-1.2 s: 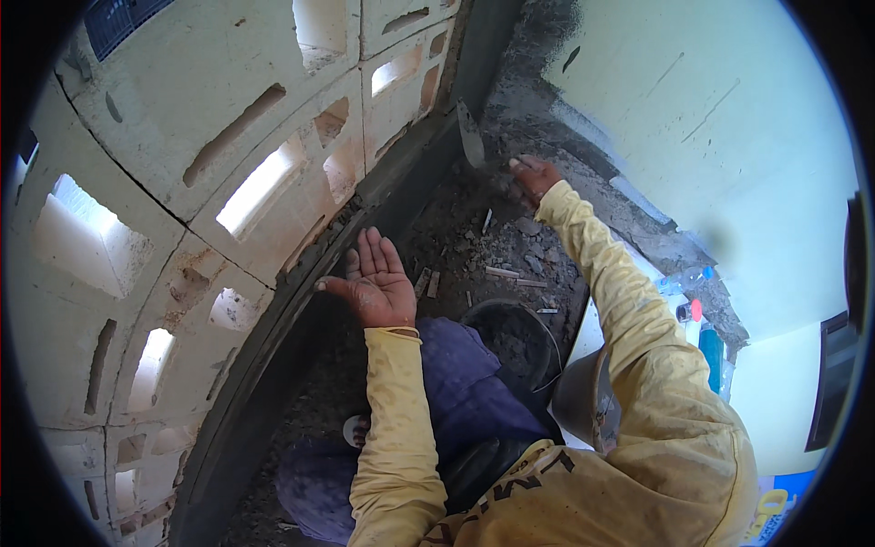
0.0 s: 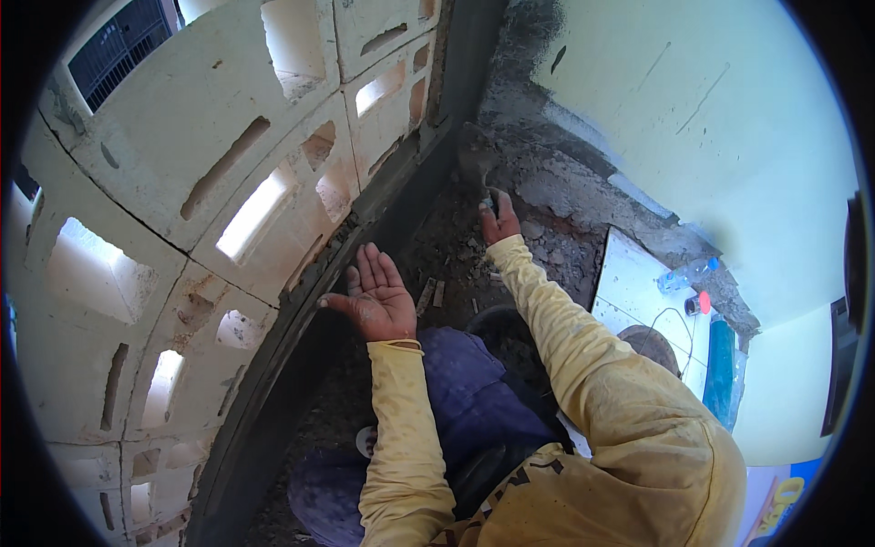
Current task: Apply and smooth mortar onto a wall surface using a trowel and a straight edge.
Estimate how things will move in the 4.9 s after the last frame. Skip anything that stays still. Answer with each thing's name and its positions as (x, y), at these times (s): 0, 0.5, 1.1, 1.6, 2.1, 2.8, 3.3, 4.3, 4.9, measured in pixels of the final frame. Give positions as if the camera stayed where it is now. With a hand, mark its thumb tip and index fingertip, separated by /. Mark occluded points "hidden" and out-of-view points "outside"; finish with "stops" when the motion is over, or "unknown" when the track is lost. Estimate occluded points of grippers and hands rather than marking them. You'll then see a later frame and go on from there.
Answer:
pointed steel trowel: (479, 164) (445, 148) (444, 152) (440, 151) (505, 174) (462, 148) (450, 155) (436, 163) (447, 149)
right hand: (483, 207)/(490, 190) (427, 182)/(444, 170) (434, 185)/(444, 171) (433, 181)/(441, 169) (509, 208)/(518, 189) (493, 151)/(493, 145) (476, 157)/(492, 169) (471, 171)/(475, 168) (474, 160)/(482, 157)

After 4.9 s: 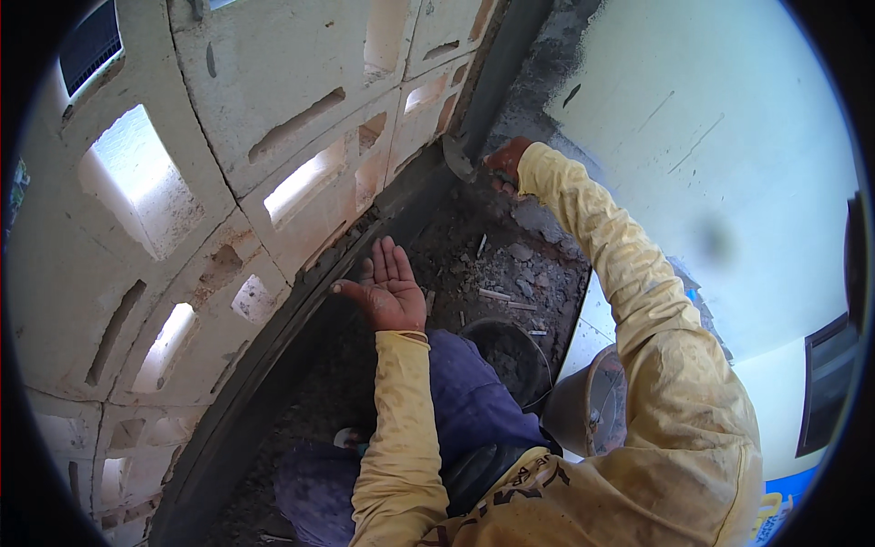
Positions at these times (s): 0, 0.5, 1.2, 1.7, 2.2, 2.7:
pointed steel trowel: (462, 163) (453, 164) (419, 217) (416, 253) (408, 220) (411, 222)
right hand: (486, 175)/(492, 175) (491, 180)/(482, 172) (442, 227)/(454, 227) (460, 239)/(461, 245) (464, 217)/(450, 199) (468, 210)/(451, 194)

